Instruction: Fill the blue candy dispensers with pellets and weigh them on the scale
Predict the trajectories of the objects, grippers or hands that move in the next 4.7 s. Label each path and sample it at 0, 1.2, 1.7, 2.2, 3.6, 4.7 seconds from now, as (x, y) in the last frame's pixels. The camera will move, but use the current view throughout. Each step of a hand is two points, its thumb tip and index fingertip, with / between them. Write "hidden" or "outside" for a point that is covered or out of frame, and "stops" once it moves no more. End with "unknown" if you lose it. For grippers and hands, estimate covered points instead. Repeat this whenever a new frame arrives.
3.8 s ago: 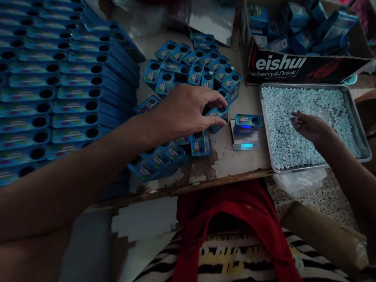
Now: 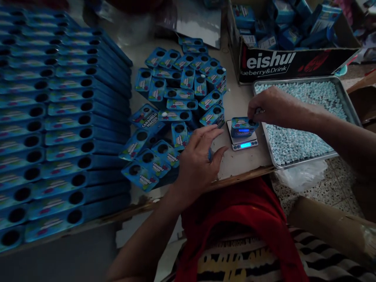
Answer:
blue candy dispenser: (244, 125) outside outside outside hidden hidden
blue candy dispenser: (216, 76) (233, 83) (243, 129) (242, 126) (242, 126) (286, 118)
left hand: (222, 144)/(222, 130) outside unknown
right hand: (248, 116)/(249, 120) (243, 85)/(240, 89) (251, 130)/(248, 134) (266, 120)/(269, 124) (249, 117)/(245, 120) (331, 85)/(317, 97)

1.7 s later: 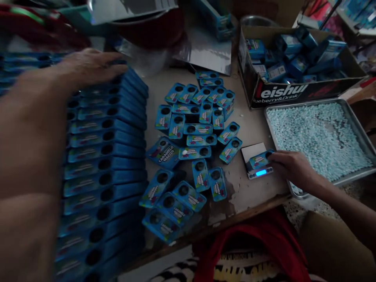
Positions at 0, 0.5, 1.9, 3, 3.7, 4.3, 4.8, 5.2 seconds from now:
blue candy dispenser: (113, 47) (125, 93) hidden hidden hidden hidden hidden hidden
blue candy dispenser: (261, 160) (260, 157) (260, 157) (303, 147) (297, 146) (262, 154) stops
right hand: (269, 161)/(266, 164) (287, 154)/(288, 155) (269, 150)/(264, 152) (347, 118)/(333, 127) (362, 123)/(336, 132) (289, 151)/(290, 149) (275, 143)/(278, 142) (272, 147)/(269, 148)

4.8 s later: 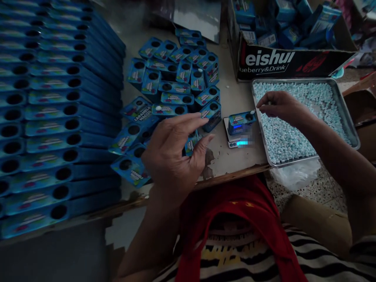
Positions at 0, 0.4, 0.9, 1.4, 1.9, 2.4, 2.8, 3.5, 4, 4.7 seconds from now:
blue candy dispenser: (242, 121) (242, 121) (242, 121) (243, 118) (280, 118) (269, 114) (239, 123) (243, 122) (245, 122) (255, 120)
left hand: (210, 134)/(212, 120) (211, 135)/(211, 123) (227, 137)/(224, 120) (244, 124)/(236, 114) (274, 121)/(282, 115) (264, 116)/(262, 106) (242, 130)/(230, 118) (233, 121)/(231, 117) (241, 114)/(239, 117) (248, 130)/(255, 119)
right hand: (253, 109)/(257, 109) (251, 113)/(248, 115) (260, 108)/(259, 109) (271, 116)/(272, 111) (281, 123)/(280, 117) (284, 119)/(282, 118) (267, 115)/(263, 111) (261, 96)/(257, 93) (277, 112)/(279, 115) (277, 116)/(280, 118)

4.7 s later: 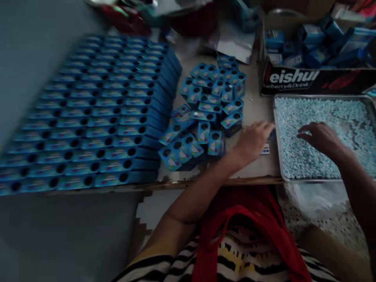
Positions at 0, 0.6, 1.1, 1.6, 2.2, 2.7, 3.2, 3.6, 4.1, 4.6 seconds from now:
blue candy dispenser: (271, 132) (168, 12) (158, 20) (148, 30) hidden hidden hidden hidden hidden hidden
blue candy dispenser: (233, 107) (233, 107) (233, 107) (233, 107) (259, 130) stops
blue candy dispenser: (170, 158) (170, 158) (170, 158) (170, 158) (170, 158) (178, 148) (179, 141) stops
blue candy dispenser: (182, 151) (182, 151) (182, 151) (182, 151) (182, 151) (190, 142) (190, 136) stops
blue candy dispenser: (193, 146) (193, 146) (193, 146) (193, 146) (193, 146) (203, 137) stops
blue candy dispenser: (203, 132) (203, 132) (203, 132) (203, 132) (203, 132) (209, 132) (214, 133) stops
left hand: (263, 140)/(271, 130) (167, 6)/outside unknown
right hand: (294, 131)/(298, 133) (255, 112)/(252, 110) (250, 103)/(249, 103) (243, 112)/(238, 110) (269, 133)/(268, 133) (284, 156)/(289, 136) (291, 140)/(295, 143) (330, 122)/(318, 126) (292, 137)/(293, 140) (265, 123)/(270, 121)

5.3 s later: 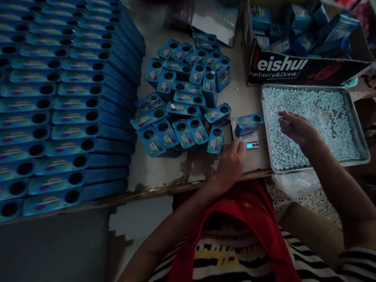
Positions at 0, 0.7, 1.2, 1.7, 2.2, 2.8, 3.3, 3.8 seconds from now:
blue candy dispenser: (250, 122) (250, 122) (250, 122) (250, 122) (250, 122) (250, 122) (251, 122) outside
left hand: (241, 147)/(243, 151) (238, 143)/(237, 142) (238, 142)/(235, 141) (229, 144)/(227, 144) (251, 114)/(250, 117) (261, 106)/(261, 109) (234, 156)/(236, 159) (144, 179)/(153, 178)
right hand: (278, 111)/(281, 113) (295, 137)/(295, 133) (298, 134)/(296, 133) (296, 134)/(296, 137) (295, 131)/(296, 129) (298, 133)/(297, 131) (253, 127)/(252, 115) outside

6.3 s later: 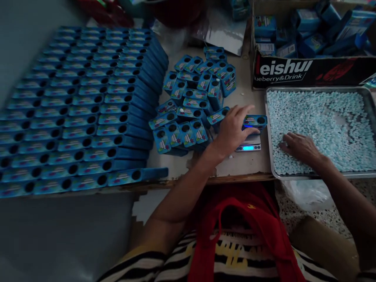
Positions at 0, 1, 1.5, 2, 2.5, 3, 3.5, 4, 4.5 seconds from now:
blue candy dispenser: (254, 122) (252, 121) (252, 121) (263, 116) (252, 122) (247, 123) stops
left hand: (254, 127)/(252, 113) (245, 132)/(240, 112) (245, 133)/(240, 112) (267, 124)/(261, 112) (255, 128)/(249, 117) (221, 129)/(216, 114) (206, 131)/(202, 114) (219, 132)/(216, 115) (224, 134)/(222, 116)
right hand: (281, 143)/(284, 144) (283, 111)/(286, 118) (283, 105)/(288, 115) (295, 75)/(282, 81) (306, 94)/(302, 105) (260, 116)/(267, 114) (254, 119)/(256, 112) (251, 119)/(254, 115) (250, 123)/(253, 115)

